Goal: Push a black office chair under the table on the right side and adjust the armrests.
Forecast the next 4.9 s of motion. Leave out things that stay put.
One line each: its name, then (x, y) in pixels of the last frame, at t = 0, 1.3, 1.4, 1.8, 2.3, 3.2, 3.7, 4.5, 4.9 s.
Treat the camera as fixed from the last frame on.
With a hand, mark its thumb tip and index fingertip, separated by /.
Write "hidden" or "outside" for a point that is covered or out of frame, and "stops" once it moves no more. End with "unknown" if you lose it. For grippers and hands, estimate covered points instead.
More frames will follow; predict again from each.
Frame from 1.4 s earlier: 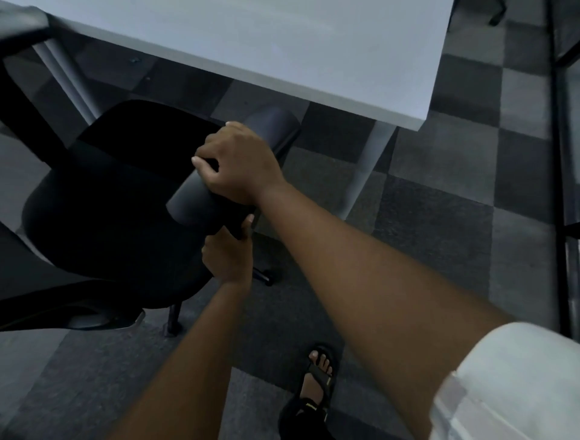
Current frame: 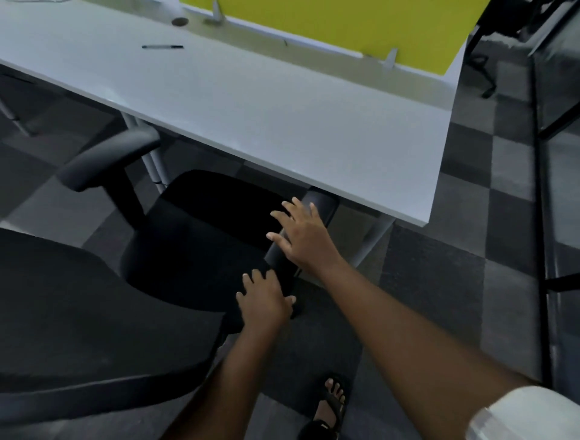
black mesh office chair: (186, 272) (199, 262) (199, 259) (211, 255) (211, 255) (201, 245) (194, 237) (152, 262) (152, 262)
left hand: (293, 295)/(270, 272) outside outside outside (32, 153)/(41, 126) (83, 175)/(86, 151) (79, 179)/(92, 152) (11, 140)/(53, 96) outside
right hand: (271, 234)/(276, 212) outside outside outside (49, 120)/(107, 138) (104, 138)/(154, 127) (99, 134)/(151, 130) (31, 103)/(98, 89) outside/(26, 117)

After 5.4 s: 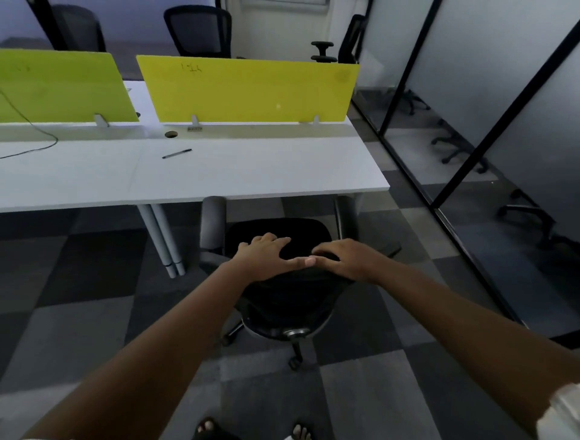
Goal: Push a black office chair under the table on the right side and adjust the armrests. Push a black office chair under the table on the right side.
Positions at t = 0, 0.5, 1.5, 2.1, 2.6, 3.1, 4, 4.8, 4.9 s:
black mesh office chair: (285, 281) (291, 288) (292, 280) (172, 271) hidden hidden hidden hidden hidden
left hand: (312, 265)/(289, 242) (272, 293)/(279, 265) (260, 271)/(253, 234) outside outside outside unknown
right hand: (309, 264)/(313, 256) (347, 279)/(334, 266) (325, 265)/(329, 242) outside/(1, 210) outside outside outside unknown

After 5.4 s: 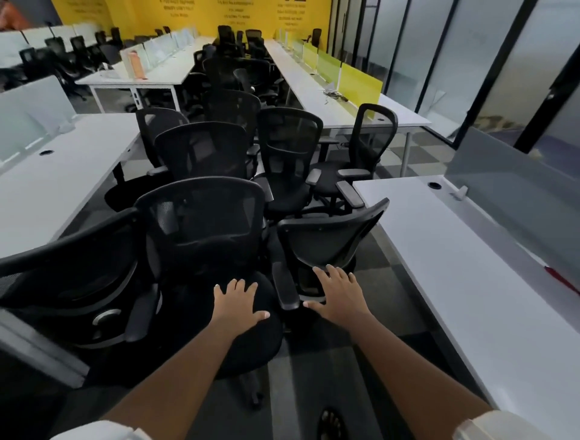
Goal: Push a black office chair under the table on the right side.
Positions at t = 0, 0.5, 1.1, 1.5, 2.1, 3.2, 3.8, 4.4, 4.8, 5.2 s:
black mesh office chair: (213, 281) (213, 281) (213, 281) (217, 278) (228, 288) (226, 291) (227, 314) (208, 360) (194, 433) outside
left hand: (268, 305)/(253, 275) (229, 244)/(209, 228) (141, 223)/(131, 204) (170, 213)/(161, 195) (231, 201)/(213, 201) (286, 215)/(265, 215) (295, 277)/(277, 263) (241, 407)/(242, 395) outside outside
right hand: (305, 297)/(317, 262) (277, 228)/(282, 203) (186, 209)/(189, 186) (226, 187)/(233, 169) (257, 192)/(255, 185) (298, 208)/(292, 209) (268, 225)/(257, 234) (275, 305)/(263, 319) (269, 373)/(263, 387) outside

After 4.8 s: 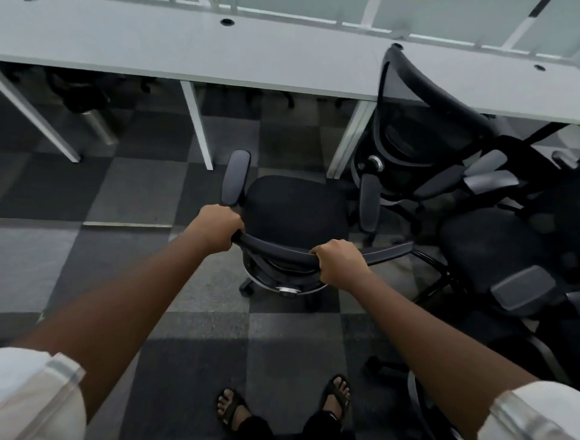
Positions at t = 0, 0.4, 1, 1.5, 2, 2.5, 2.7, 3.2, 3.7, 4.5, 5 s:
black mesh office chair: (292, 238) (189, 226) (53, 230) outside outside outside outside outside outside outside outside
left hand: (221, 233)/(232, 237) (100, 258)/(116, 253) outside outside outside outside outside outside outside outside outside
right hand: (324, 265)/(313, 261) (220, 251)/(213, 245) (113, 192)/(109, 197) outside outside outside outside outside outside outside outside

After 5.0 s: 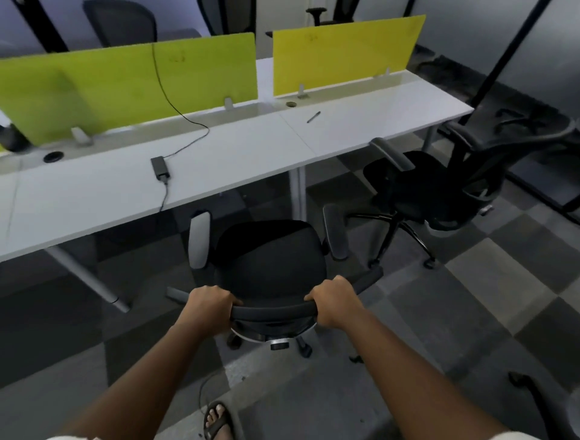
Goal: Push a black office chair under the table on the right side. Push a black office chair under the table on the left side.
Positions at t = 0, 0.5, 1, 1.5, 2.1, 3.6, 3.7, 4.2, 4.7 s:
black mesh office chair: (272, 286) (210, 247) (186, 221) (191, 213) (190, 218) hidden hidden hidden hidden
left hand: (228, 311)/(242, 304) (172, 268)/(183, 261) (156, 229)/(164, 224) (164, 220)/(175, 215) (165, 231)/(152, 194) unknown
right hand: (315, 306)/(303, 297) (255, 253)/(245, 252) (233, 209)/(221, 210) (234, 199)/(224, 199) (213, 224)/(202, 194) unknown

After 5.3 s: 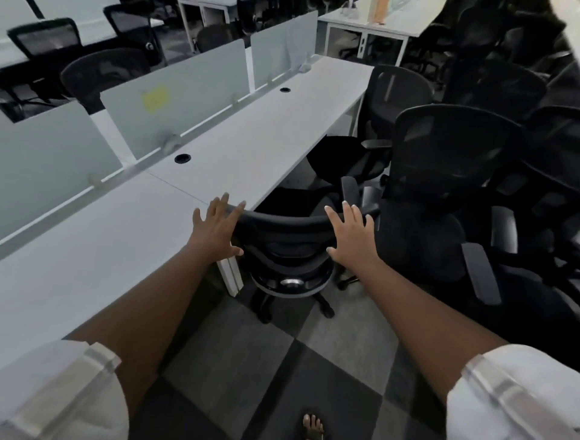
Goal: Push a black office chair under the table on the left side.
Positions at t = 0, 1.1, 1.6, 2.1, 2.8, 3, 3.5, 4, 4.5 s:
black mesh office chair: (292, 243) (290, 249) (280, 268) (282, 259) (320, 258) (325, 265) (318, 318) (306, 402) outside
left hand: (242, 251)/(239, 199) (235, 242)/(241, 242) (209, 256)/(218, 257) (224, 242)/(230, 241) (309, 260)/(310, 263) (316, 278)/(317, 279) (317, 383)/(317, 383) outside outside
right hand: (329, 251)/(331, 207) (321, 255)/(315, 255) (290, 295)/(290, 295) (302, 273)/(303, 270) (396, 253)/(382, 256) (407, 264)/(390, 266) (422, 347)/(407, 349) outside outside

